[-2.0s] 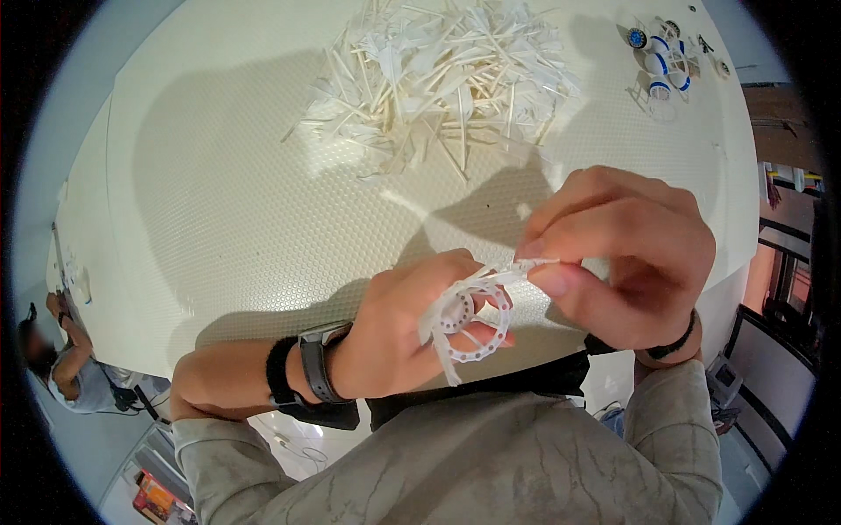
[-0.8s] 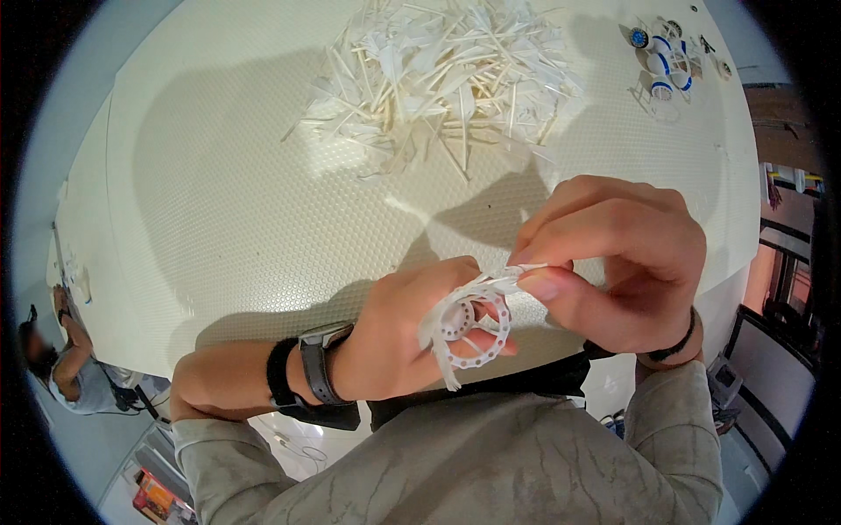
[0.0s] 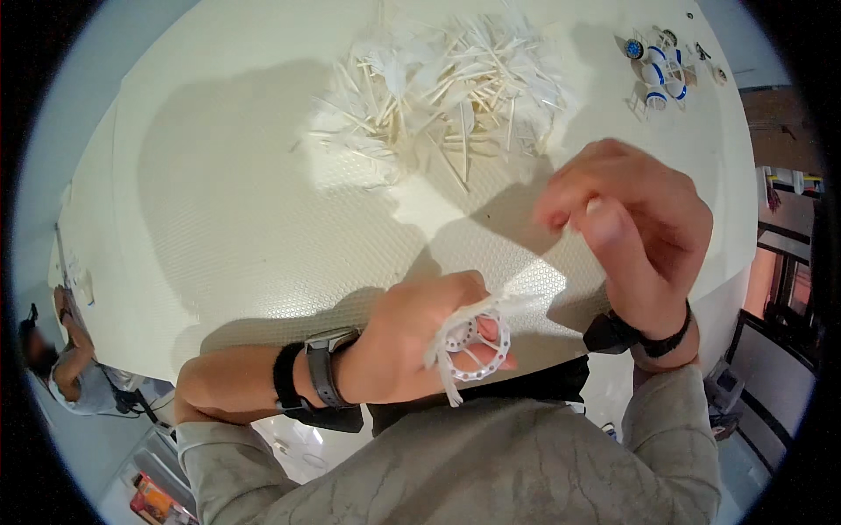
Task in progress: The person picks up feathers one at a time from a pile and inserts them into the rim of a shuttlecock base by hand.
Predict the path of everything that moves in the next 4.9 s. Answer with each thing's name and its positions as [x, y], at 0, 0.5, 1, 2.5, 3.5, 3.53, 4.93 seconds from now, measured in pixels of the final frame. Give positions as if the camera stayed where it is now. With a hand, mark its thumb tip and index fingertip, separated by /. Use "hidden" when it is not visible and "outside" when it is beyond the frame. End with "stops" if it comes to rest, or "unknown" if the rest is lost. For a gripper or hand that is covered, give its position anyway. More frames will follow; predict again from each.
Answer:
white shuttlecock base with perforated rim: [472, 341] [497, 340] [485, 328] [432, 285] [459, 297] stops
white feather: [489, 303] [539, 301] [522, 280] hidden hidden hidden hidden
white feather: [444, 160] [451, 164] [488, 165] [525, 217] [550, 268] [549, 267] [535, 293]
left hand: [491, 357]/[487, 315] [508, 373]/[520, 295] [498, 353]/[500, 311] [471, 303]/[458, 276] [476, 310]/[478, 285] [477, 309]/[479, 284] [486, 314]/[481, 273]
right hand: [549, 235]/[549, 221] [504, 199]/[473, 168] [525, 185]/[520, 167] [530, 219]/[530, 200] [561, 269]/[574, 253] [561, 269]/[574, 254] [554, 331]/[557, 308]

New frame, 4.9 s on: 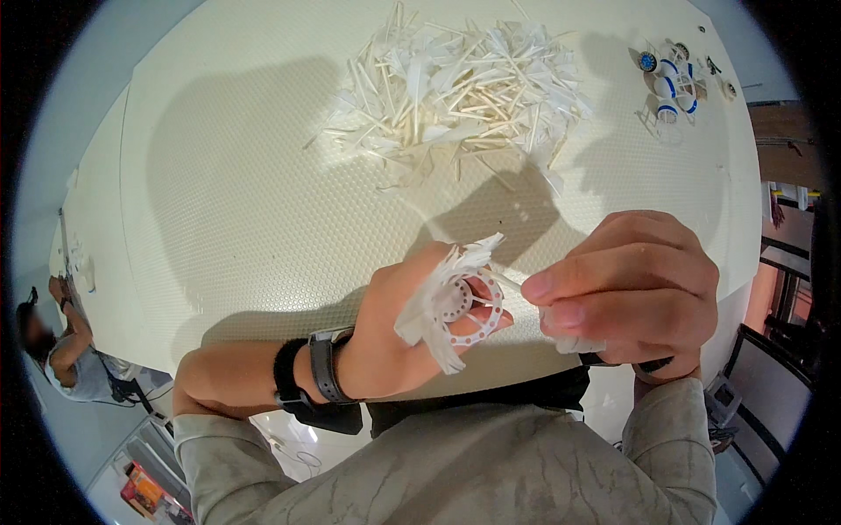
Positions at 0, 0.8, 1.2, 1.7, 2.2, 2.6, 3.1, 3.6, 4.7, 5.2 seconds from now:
white shuttlecock base with perforated rim: [464, 304] [472, 314] [471, 317] [468, 323] [463, 327] [467, 334] [477, 336] [425, 271] [430, 293] [459, 305]
white feather: [539, 301] [531, 269] [518, 279] [505, 285] [493, 293] [494, 301] hidden hidden hidden hidden
white feather: hidden hidden [542, 166] [542, 166] [542, 166] [542, 166] [548, 180] [517, 267] [530, 239] [556, 242]
left hand: [488, 320]/[485, 279] [500, 323]/[498, 281] [496, 326]/[494, 285] [494, 334]/[491, 293] [485, 338]/[491, 294] [485, 339]/[482, 307] [494, 345]/[487, 299] [458, 281]/[466, 257] [476, 285]/[472, 280] [488, 317]/[491, 294]
right hand: [555, 338]/[560, 316] [540, 282]/[548, 259] [533, 284]/[538, 270] [516, 291]/[529, 280] [510, 296]/[517, 292] [552, 257]/[576, 254] [553, 181]/[567, 175] [541, 272]/[533, 256] [541, 241]/[540, 220] [566, 247]/[587, 240]

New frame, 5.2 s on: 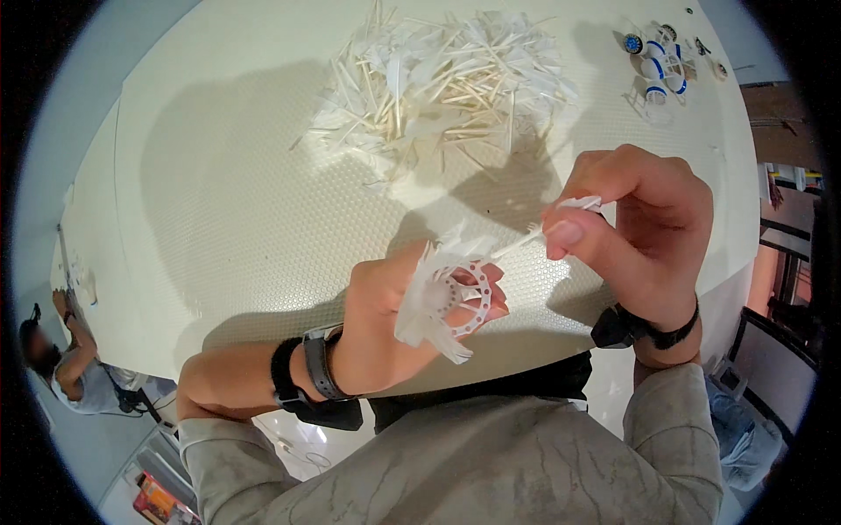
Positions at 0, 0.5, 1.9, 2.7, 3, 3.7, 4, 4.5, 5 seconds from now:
white shuttlecock base with perforated rim: [453, 297] [458, 301] [456, 318] [458, 319] [455, 321] [466, 338] [467, 338] [438, 332] [415, 336]
white feather: [545, 227] [546, 237] [500, 280] [490, 273] [485, 275] [490, 307] hidden hidden hidden
white feather: [493, 179] [493, 179] [493, 179] [493, 179] [493, 179] [477, 194] [470, 211] [470, 218] [475, 225]
left hand: [483, 308]/[486, 285] [485, 315]/[489, 284] [479, 321]/[487, 285] [480, 325]/[488, 289] [477, 324]/[483, 289] [495, 348]/[472, 318] [493, 347]/[479, 309] [474, 349]/[462, 302] [461, 359]/[454, 324]
right hand: [557, 233]/[579, 225] [562, 245]/[569, 238] [522, 289]/[525, 276] [500, 284]/[515, 282] [492, 287]/[513, 282] [504, 220]/[493, 195] [497, 233]/[490, 217] [499, 226]/[480, 206] [495, 224]/[488, 210]

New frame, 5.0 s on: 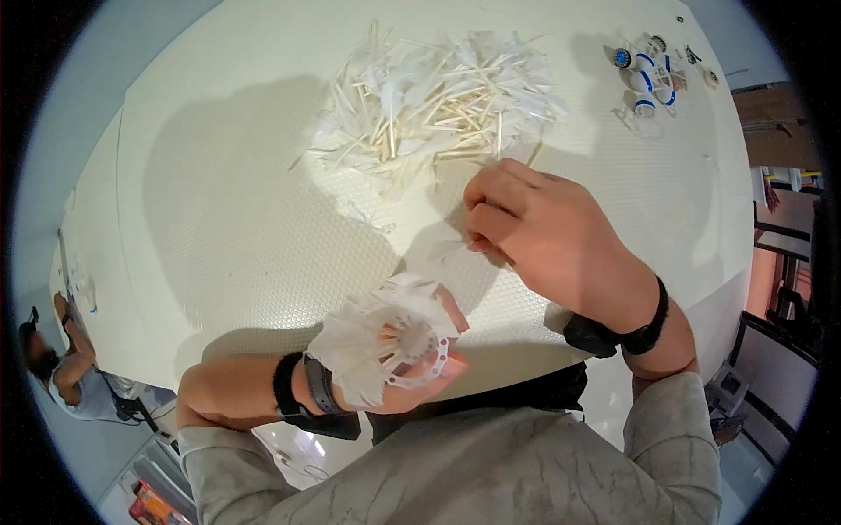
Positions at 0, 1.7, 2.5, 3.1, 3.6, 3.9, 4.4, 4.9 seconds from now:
white shuttlecock base with perforated rim: [413, 348] [459, 307] [469, 315] [470, 313] [478, 321] [477, 319] [475, 325] [476, 329]
white feather: [470, 240] [522, 304] [542, 273] [544, 289] [538, 288] [523, 276] [517, 285] [513, 295]
left hand: [458, 370]/[451, 336] [477, 323]/[460, 276] [485, 328]/[476, 284] [484, 332]/[475, 276] [487, 338]/[483, 277] [487, 336]/[475, 286] [489, 336]/[476, 288] [491, 341]/[485, 295]
right hand: [490, 239]/[483, 225] [516, 297]/[517, 284] [533, 283]/[547, 269] [537, 292]/[538, 274] [536, 289]/[532, 280] [527, 287]/[537, 271] [524, 293]/[535, 283] [522, 301]/[533, 289]

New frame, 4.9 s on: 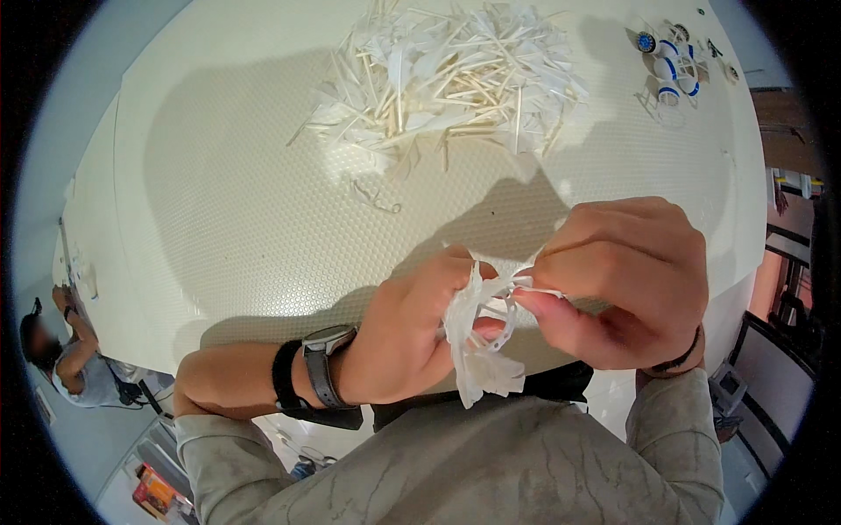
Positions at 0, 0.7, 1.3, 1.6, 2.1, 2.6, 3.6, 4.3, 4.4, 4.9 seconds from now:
white shuttlecock base with perforated rim: [484, 320] [476, 311] [458, 285] [458, 282] [448, 279] [449, 279] [464, 276] [472, 280] [472, 283] [479, 283]
white feather: [528, 290] [508, 280] hidden hidden hidden hidden hidden hidden hidden hidden
white feather: [518, 112] [518, 112] [518, 112] [536, 114] [560, 114] [552, 134] [553, 231] [538, 241] [536, 247] [519, 251]
left hand: [499, 334]/[494, 284] [493, 325]/[491, 280] [464, 320]/[483, 299] [466, 319]/[485, 297] [463, 313]/[477, 302] [479, 313]/[474, 272] [472, 320]/[476, 258] [489, 306]/[484, 254] [476, 293]/[477, 248] [494, 307]/[478, 251]
right hand: [536, 296]/[550, 284] [515, 288]/[526, 278] [552, 134]/[532, 109] [557, 121]/[554, 110] [563, 133]/[539, 114] [551, 155]/[538, 150] [558, 242]/[560, 215] [555, 252]/[547, 233] [552, 259]/[543, 237] [539, 259]/[536, 242]

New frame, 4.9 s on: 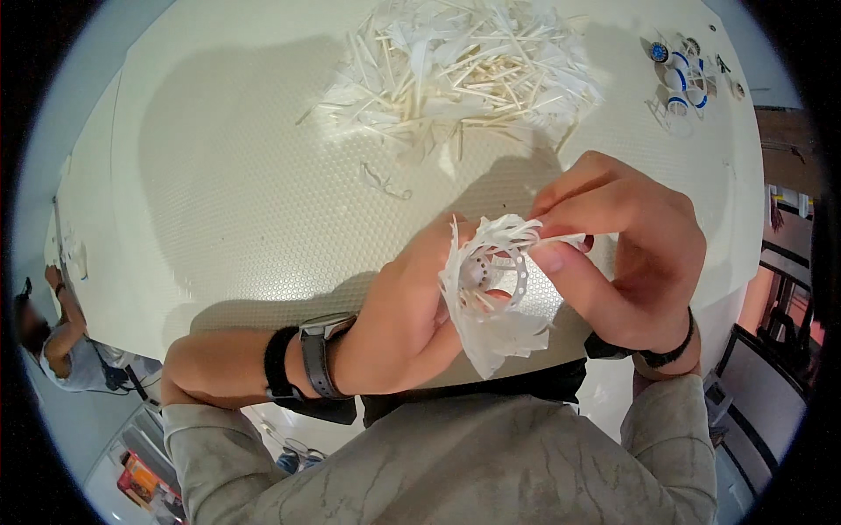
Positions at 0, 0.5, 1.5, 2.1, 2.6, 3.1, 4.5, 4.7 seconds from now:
white shuttlecock base with perforated rim: [488, 277] [493, 284] [488, 303] [490, 301] [488, 298] [484, 294] [456, 277] [459, 277]
white feather: [545, 241] [538, 245] [533, 260] [531, 257] [525, 255] [522, 251] hidden hidden
left hand: [501, 302]/[487, 244] [497, 312]/[496, 253] [504, 320]/[496, 267] [502, 316]/[495, 264] [503, 312]/[494, 262] [503, 305]/[495, 264] [467, 307]/[470, 250] [471, 307]/[474, 256]
right hand: [552, 254]/[552, 236] [544, 257]/[554, 242] [543, 269]/[554, 256] [547, 267]/[558, 253] [544, 268]/[546, 253] [543, 263]/[553, 256] [553, 126]/[550, 90] [550, 129]/[544, 97]

